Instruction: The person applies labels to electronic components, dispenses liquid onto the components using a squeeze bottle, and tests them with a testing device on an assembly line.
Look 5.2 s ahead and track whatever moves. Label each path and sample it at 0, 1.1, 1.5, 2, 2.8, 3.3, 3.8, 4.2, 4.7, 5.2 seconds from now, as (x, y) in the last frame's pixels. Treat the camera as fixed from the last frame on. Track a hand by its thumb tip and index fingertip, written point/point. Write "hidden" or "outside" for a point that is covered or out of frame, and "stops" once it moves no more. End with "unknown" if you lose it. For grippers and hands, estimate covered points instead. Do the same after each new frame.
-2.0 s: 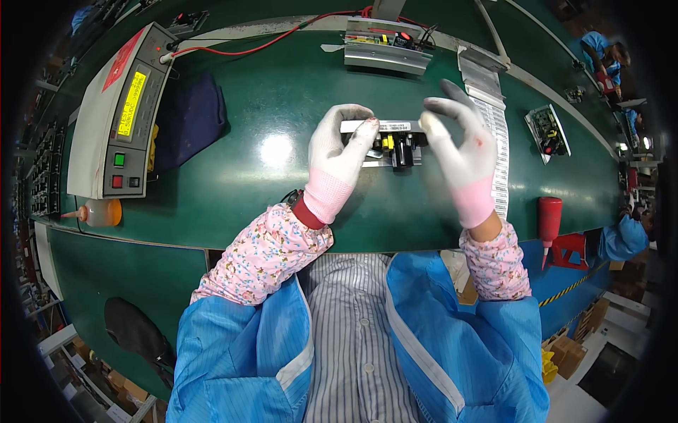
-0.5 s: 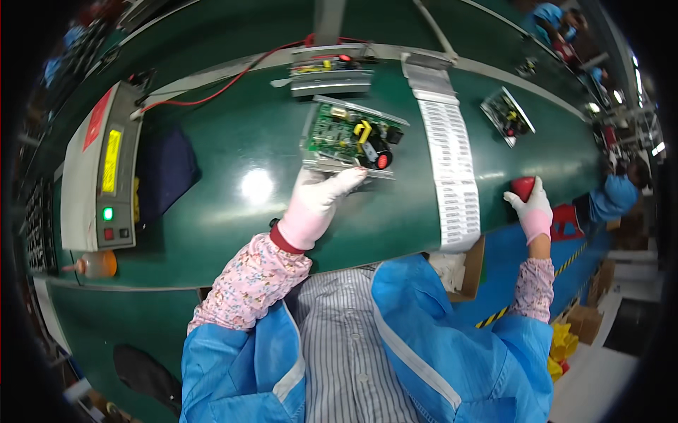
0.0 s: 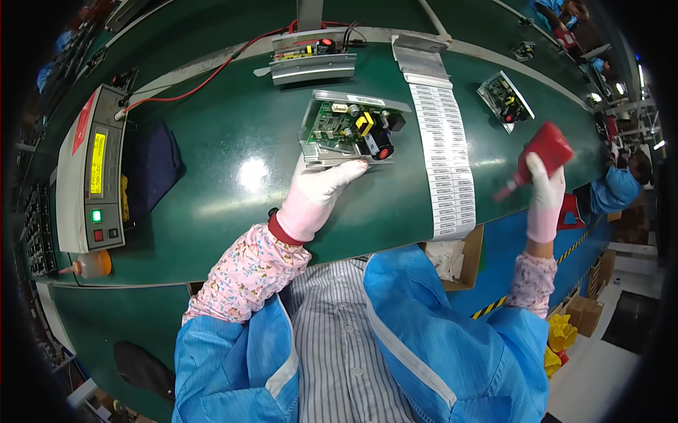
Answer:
red squeeze bottle: (543, 154) (441, 172) (441, 168) (466, 138) (470, 175) (472, 169) (470, 176) (508, 161) (508, 176) (509, 190)
circuit board in aluminium bracket: (352, 129) (355, 133) (353, 130) (350, 129) (344, 123) (342, 124) (347, 125) (333, 150) (347, 157) (346, 151)
left hand: (359, 172)/(358, 151) (362, 170)/(361, 142) (359, 171)/(359, 142) (360, 167)/(356, 138) (342, 147)/(348, 130) (338, 151)/(340, 122) (342, 156)/(340, 121) (328, 189)/(338, 106) (362, 206)/(339, 109) (342, 201)/(340, 131)
right hand: (523, 160)/(532, 147) (392, 192)/(448, 134) (403, 188)/(446, 134) (464, 153)/(462, 116) (437, 188)/(479, 150) (450, 179)/(475, 143) (447, 185)/(478, 152) (536, 177)/(490, 131) (475, 185)/(513, 146) (459, 194)/(519, 150)

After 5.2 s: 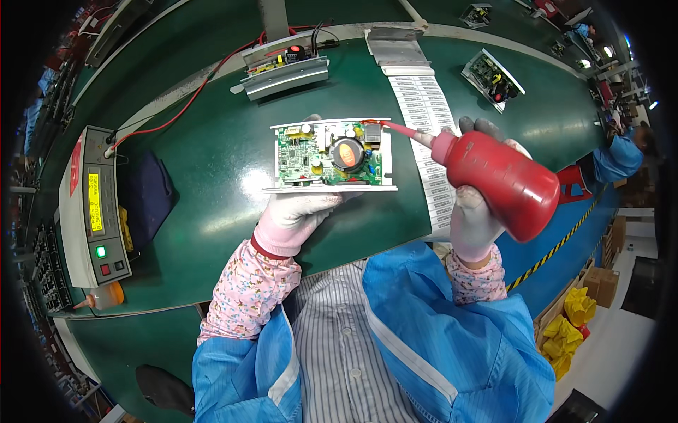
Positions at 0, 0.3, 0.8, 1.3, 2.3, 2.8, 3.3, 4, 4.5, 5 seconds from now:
red squeeze bottle: (500, 180) (502, 162) (489, 119) (482, 120) (526, 160) (528, 169) stops
circuit board in aluminium bracket: (331, 155) (327, 152) (325, 186) (331, 193) (331, 163) (333, 168) (333, 168) (333, 168) (322, 132) hidden
circuit board in aluminium bracket: (284, 72) (284, 72) (284, 72) (284, 72) (284, 72) (294, 61) (284, 54) (173, 64) stops
black test lead with clips: (316, 40) (316, 40) (316, 40) (316, 40) (316, 40) (318, 42) (355, 46) (360, 78) (373, 98) (364, 104)
left hand: (332, 208)/(323, 136) (319, 195)/(327, 141) (274, 142)/(345, 151) (304, 145)/(355, 159) (311, 149)/(314, 143) (298, 72)/(283, 45) (284, 74)/(274, 46) (286, 129)/(286, 98) (329, 164)/(324, 152) unknown
right hand: (448, 188)/(509, 133) (460, 160)/(511, 126) (475, 143)/(476, 98) (457, 152)/(464, 98) (521, 174)/(536, 160) (336, 50)/(340, 48) (346, 56)/(349, 55) (347, 88)/(351, 86) (359, 108)/(362, 111) (356, 114)/(365, 118)

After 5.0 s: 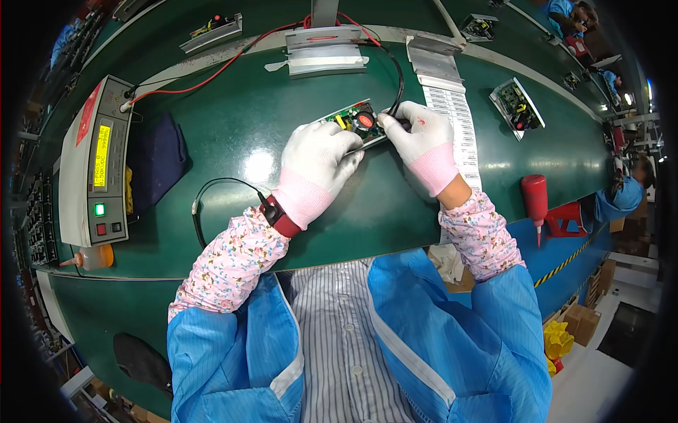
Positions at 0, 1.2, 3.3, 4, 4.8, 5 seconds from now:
circuit board in aluminium bracket: hidden (360, 111) (326, 57) stops
circuit board in aluminium bracket: (212, 33) (212, 33) (191, 34) (228, 31) (190, 46) (190, 46)
circuit board in aluminium bracket: (479, 27) (479, 27) hidden (342, 127) (340, 150) (334, 157)
black test lead with clips: (394, 108) (385, 92) (363, 34) stops

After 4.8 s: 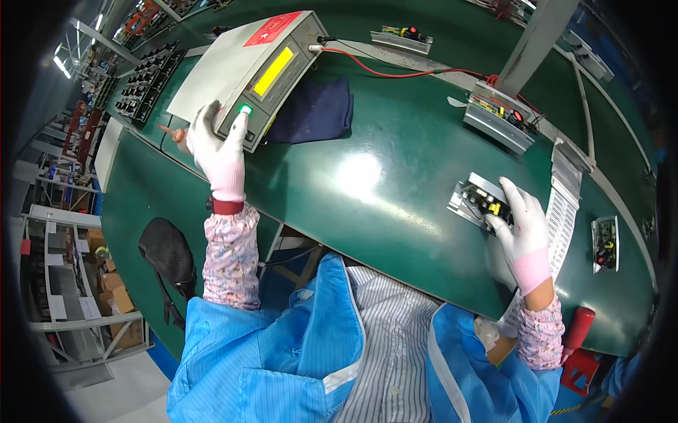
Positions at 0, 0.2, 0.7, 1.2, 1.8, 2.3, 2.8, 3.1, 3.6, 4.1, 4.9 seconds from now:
circuit board in aluminium bracket: (483, 203) (479, 206) (494, 211) (494, 211) (494, 211) (494, 211) (483, 210) (484, 210) (483, 210) (492, 208) (496, 189)
long strip of barcode labels: (559, 227) (559, 227) (559, 227) (549, 269) (554, 261) (562, 253) stops
small barcode label: hidden hidden hidden hidden (523, 325) (533, 256) (490, 198) (492, 198) (493, 199) (495, 191) (505, 178)
left hand: (237, 119)/(217, 104) (247, 107)/(227, 95) (442, 223)/(452, 202) (516, 325)/(508, 322) (527, 316)/(519, 320) (483, 171)/(486, 154) (470, 182)/(476, 183) (476, 188)/(478, 186) (478, 194)/(476, 185) (478, 185)/(473, 161) (479, 223)/(486, 209)
right hand: (495, 222)/(505, 181) (491, 222)/(502, 180) (538, 326)/(555, 318) (529, 337)/(542, 320) (518, 334)/(525, 331) (550, 268)/(541, 261) (508, 198)/(500, 203) (508, 197)/(501, 201) (497, 224)/(502, 200) (505, 223)/(521, 197) (570, 328)/(584, 330)

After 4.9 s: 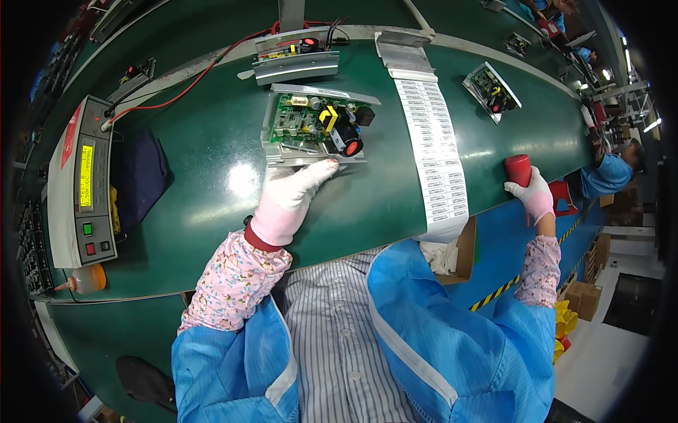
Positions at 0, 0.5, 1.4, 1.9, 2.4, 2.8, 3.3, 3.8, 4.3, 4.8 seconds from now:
red squeeze bottle: (519, 172) (493, 148) (413, 163) (429, 145) (450, 164) (445, 164) (460, 148) (494, 168) (490, 174) (503, 143)
circuit board in aluminium bracket: (318, 127) (320, 129) (327, 129) (327, 128) (317, 121) (319, 122) (313, 137) (324, 155) (322, 148) (322, 155)
small barcode label: (327, 108) (328, 96) (345, 102) (345, 99) hidden hidden hidden hidden hidden hidden
left hand: (328, 168)/(329, 149) (325, 172)/(330, 160) (333, 168)/(336, 147) (334, 166)/(335, 148) (321, 152)/(327, 131) (322, 151)/(325, 125) (314, 170)/(317, 115) (342, 206)/(316, 108) (321, 196)/(322, 138) (302, 173)/(328, 146)
right hand: (510, 181)/(526, 173) (487, 166)/(487, 113) (368, 189)/(414, 134) (410, 162)/(435, 110) (423, 176)/(458, 134) (412, 177)/(455, 136) (474, 156)/(451, 123) (464, 176)/(504, 131) (444, 181)/(502, 138) (477, 143)/(502, 123)

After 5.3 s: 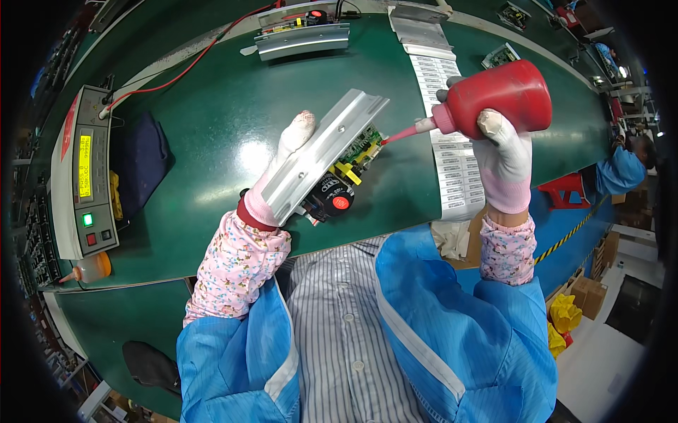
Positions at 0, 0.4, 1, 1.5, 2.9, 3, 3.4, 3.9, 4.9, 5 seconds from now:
red squeeze bottle: (496, 100) (492, 100) (513, 97) (542, 165) (541, 172) stops
circuit board in aluminium bracket: (302, 34) (302, 34) (302, 34) (302, 34) outside (219, 0) (182, 22) stops
circuit board in aluminium bracket: (326, 159) (338, 167) (338, 164) (339, 135) (347, 152) (347, 152) (347, 152) (338, 114) (338, 105) hidden
black test lead with clips: (339, 8) (339, 8) (339, 8) (339, 8) (372, 49) (372, 51) (376, 52) (394, 67) (380, 75) (381, 74)
left hand: (290, 116)/(349, 130) (313, 122)/(357, 140) (314, 126)/(351, 137) (318, 131)/(319, 111) (249, 17)/outside (222, 16)/outside (252, 32)/(250, 7) (343, 146)/(342, 131) (345, 132)/(345, 121) unknown
right hand: (485, 118)/(485, 77) (474, 121)/(483, 82) (505, 102)/(505, 81) (528, 179)/(547, 170) (362, 65)/(367, 65) (361, 67)/(367, 67) (363, 67)/(368, 66) (378, 81)/(383, 86) (377, 88)/(384, 93) (377, 88)/(384, 94)

